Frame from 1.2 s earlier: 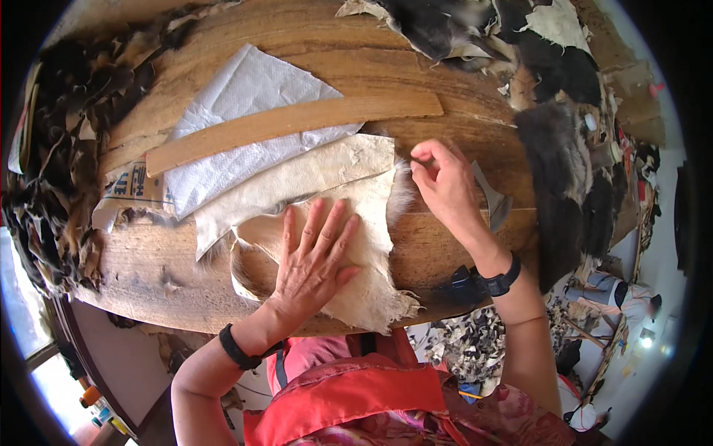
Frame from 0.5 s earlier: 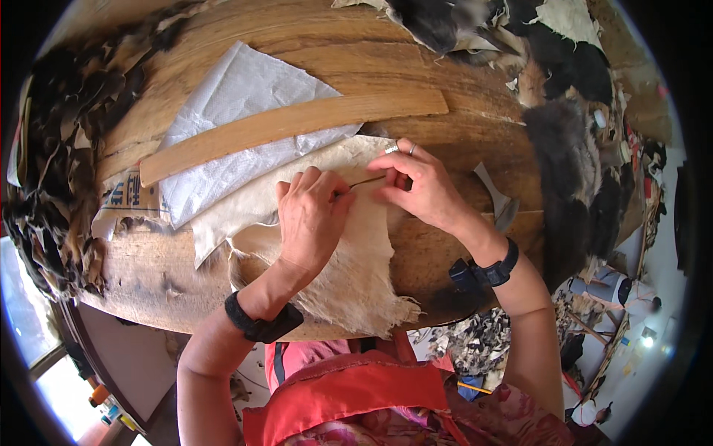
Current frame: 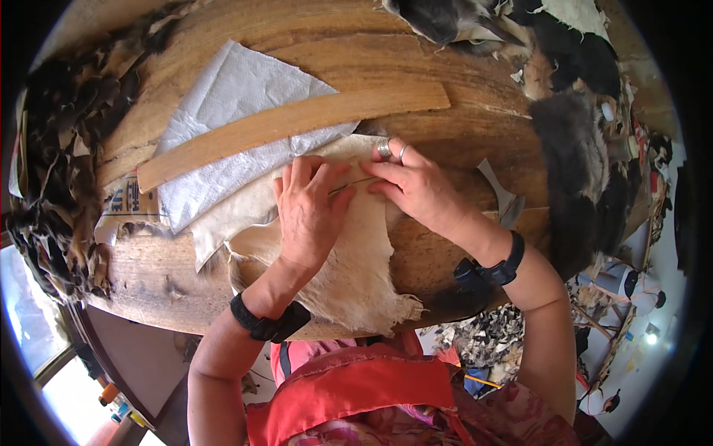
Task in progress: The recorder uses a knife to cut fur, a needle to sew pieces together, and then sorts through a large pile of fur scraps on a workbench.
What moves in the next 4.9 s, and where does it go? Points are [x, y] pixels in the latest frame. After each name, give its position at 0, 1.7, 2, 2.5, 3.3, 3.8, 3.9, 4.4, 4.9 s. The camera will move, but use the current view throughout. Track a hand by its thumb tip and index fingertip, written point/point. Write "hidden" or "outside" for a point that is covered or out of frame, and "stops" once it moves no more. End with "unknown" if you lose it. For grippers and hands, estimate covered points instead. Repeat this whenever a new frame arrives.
large cream fur pelt: [356, 254] [353, 245] [353, 243] [357, 245] [355, 249] [358, 243] [358, 244] [356, 238] [351, 231]
needle with white thread: [368, 173] hidden [357, 168] [361, 164] [352, 180] [551, 245] [595, 264] [444, 213] [347, 277]
right hand: [374, 190]/[365, 167] [572, 226]/[570, 219] [365, 162]/[359, 160] [371, 170]/[366, 159] [359, 201]/[359, 198] [594, 251]/[588, 235] [634, 270]/[636, 257] [450, 215]/[452, 188] [364, 288]/[360, 285]

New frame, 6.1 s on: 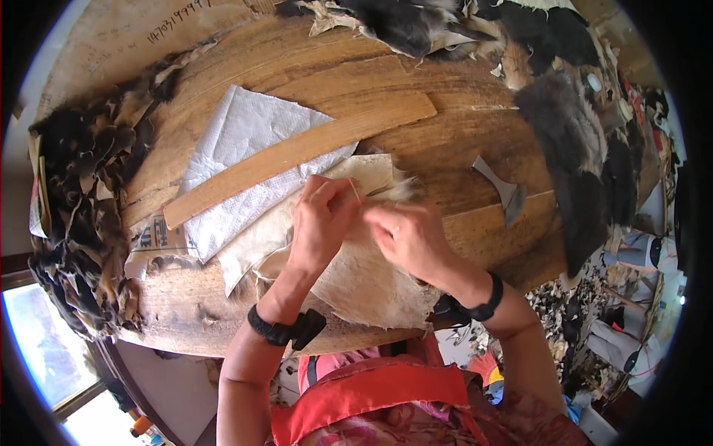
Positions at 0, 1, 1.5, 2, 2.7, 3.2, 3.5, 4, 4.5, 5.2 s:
large cream fur pelt: [356, 256] [367, 258] [370, 264] [359, 265] [316, 271] [327, 274] [327, 281] [327, 272] [328, 275] [320, 265]
needle with white thread: [360, 201] [384, 213] [436, 213] hidden hidden hidden [291, 234] [291, 223] [292, 240] [295, 271]
left hand: [353, 196]/[349, 192] [357, 206]/[362, 210] [366, 197]/[368, 193] [334, 237]/[332, 233] [284, 260]/[273, 257] [294, 247]/[285, 236] [292, 243]/[288, 236] [289, 243]/[287, 238] [287, 243]/[285, 236] [290, 243]/[279, 227]
right hand: [364, 234]/[361, 232] [390, 224]/[400, 229] [426, 195]/[436, 198] [360, 203]/[364, 193] [345, 216]/[338, 210] [316, 234]/[308, 228] [305, 227]/[298, 224] [301, 212]/[294, 214] [301, 230]/[280, 210] [314, 292]/[299, 278]

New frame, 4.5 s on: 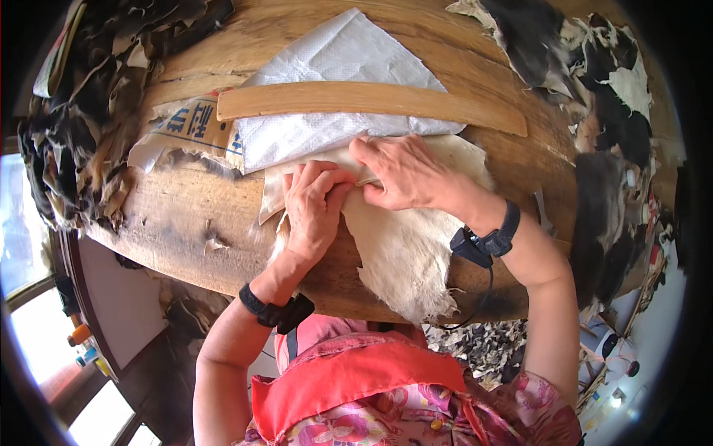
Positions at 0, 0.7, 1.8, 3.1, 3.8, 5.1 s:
large cream fur pelt: [396, 236] [388, 224] [402, 256] [402, 256] [411, 219] [414, 261]
needle with white thread: [368, 186] [377, 221] [366, 208] [342, 199] [425, 244] hidden
left hand: [344, 188]/[347, 179] [348, 188]/[345, 168] [367, 200]/[380, 212] [349, 198]/[346, 195] [333, 188]/[341, 196] [445, 232]/[464, 180]
right hand: [368, 180]/[358, 151] [387, 250]/[381, 230] [374, 204]/[374, 208] [363, 198]/[363, 198] [420, 276]/[422, 276] [426, 295]/[435, 300]

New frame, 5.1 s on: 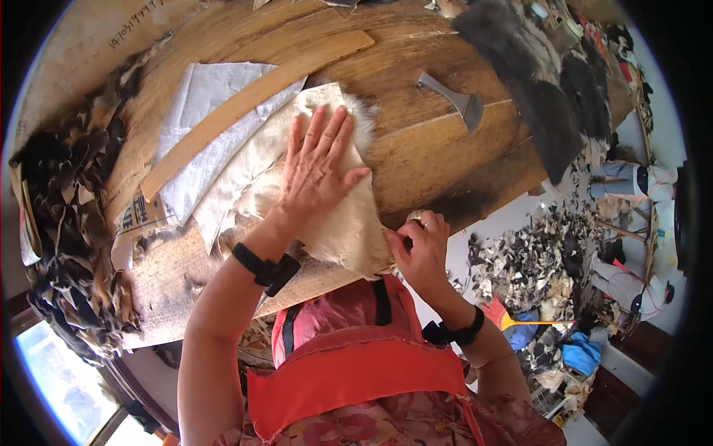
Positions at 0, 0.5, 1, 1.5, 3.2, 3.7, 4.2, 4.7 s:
flat metal fur knife: [455, 99] [455, 99] [455, 99] [455, 99] [439, 90] [445, 81] [300, 133] [304, 128]
large cream fur pelt: [334, 212] [299, 205] [307, 209] [299, 203] [386, 236] [386, 236] [386, 236] [384, 231]
left hand: [364, 171]/[346, 119] [362, 255]/[364, 227] [379, 250]/[380, 237] [386, 270]/[390, 257] [198, 227]/[205, 202] [354, 201]/[334, 139] [342, 148]/[341, 127] [338, 134]/[334, 121]
right hand: [392, 237]/[402, 236] [314, 178]/[290, 159] [318, 201]/[289, 161] [316, 203]/[288, 162] [442, 103]/[448, 88] [438, 93]/[445, 83] [322, 130]/[322, 110] [357, 115]/[357, 112]

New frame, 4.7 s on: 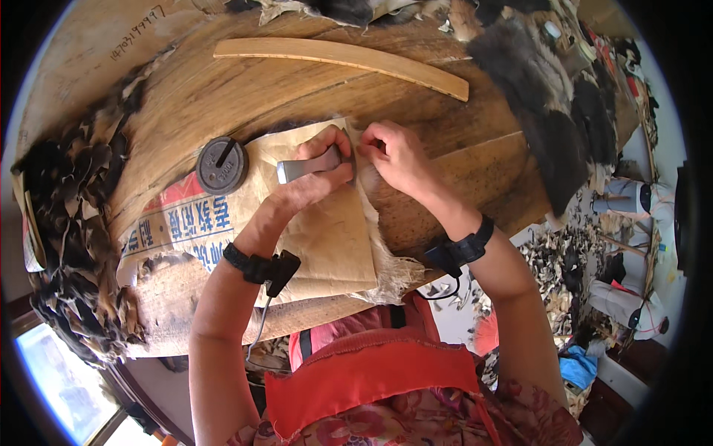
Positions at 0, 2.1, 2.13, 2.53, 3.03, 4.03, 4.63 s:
flat metal fur knife: [312, 166] [368, 317] [368, 320] [456, 179] [453, 149] [369, 288] [382, 114]
large cream fur pelt: [388, 262] [365, 202] [365, 202] [365, 195] [311, 232] [371, 216] [312, 228]
brown paper pattern with white woven backing: [295, 223] [295, 223] [295, 223] [274, 223] [246, 212] [276, 259] [276, 259]
left hand: [346, 167]/[342, 153] [387, 313]/[390, 305] [391, 314]/[394, 306] [367, 296]/[372, 269] [261, 251]/[275, 252] [366, 297]/[362, 295] [226, 285]/[199, 284]
right hand: [365, 147]/[365, 143] [438, 339]/[453, 318] [392, 336]/[396, 310] [460, 128]/[442, 134] [454, 104]/[434, 127] [366, 293]/[357, 290] [360, 112]/[381, 109]

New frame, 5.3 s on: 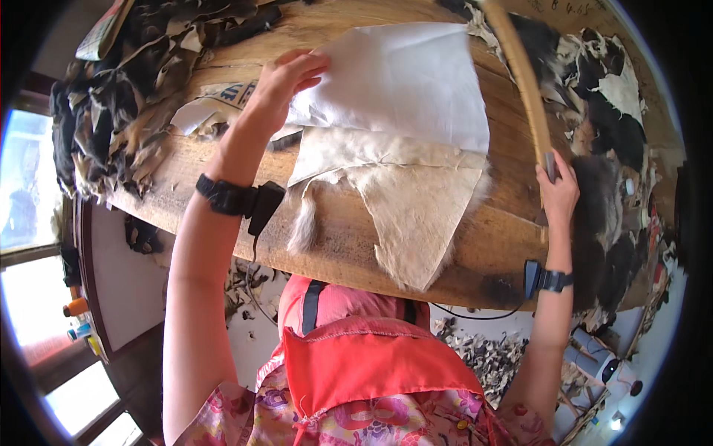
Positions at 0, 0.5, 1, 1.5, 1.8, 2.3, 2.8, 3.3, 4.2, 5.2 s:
long wooden ruler: [528, 95] [422, 132] [436, 141] [436, 141] [436, 141] [436, 141] [436, 141] [436, 141] [436, 141] [527, 123]
flat metal fur knife: [550, 173] [483, 210] [550, 228] [438, 156] [407, 167] [407, 162] [402, 170] [419, 213] [446, 263] [549, 175]
large cream fur pelt: [407, 201] [407, 201] [428, 185] [404, 217] [402, 226] [405, 229] [401, 238] [396, 238] [415, 194] [415, 194]
brown paper pattern with white woven backing: [373, 87] [364, 105] stops
narrow fur offcut: [303, 221] [303, 221] [303, 221] [303, 221] hidden hidden hidden [378, 200] [352, 203] hidden
left hand: [321, 54]/[324, 56] [365, 234]/[384, 226] [409, 168]/[415, 169] [342, 164]/[340, 154] [356, 174]/[347, 171] [360, 172]/[353, 172] [361, 173]/[361, 168] [367, 187]/[370, 179] [342, 263]/[339, 262] [264, 271]/[260, 262]
right hand: [538, 168]/[553, 147] [471, 210]/[482, 180] [561, 199]/[556, 207] [435, 135]/[405, 147] [386, 163]/[373, 163] [390, 159]/[374, 164] [383, 171]/[377, 172] [400, 212]/[394, 212] [433, 256]/[417, 253] [537, 174]/[548, 159]

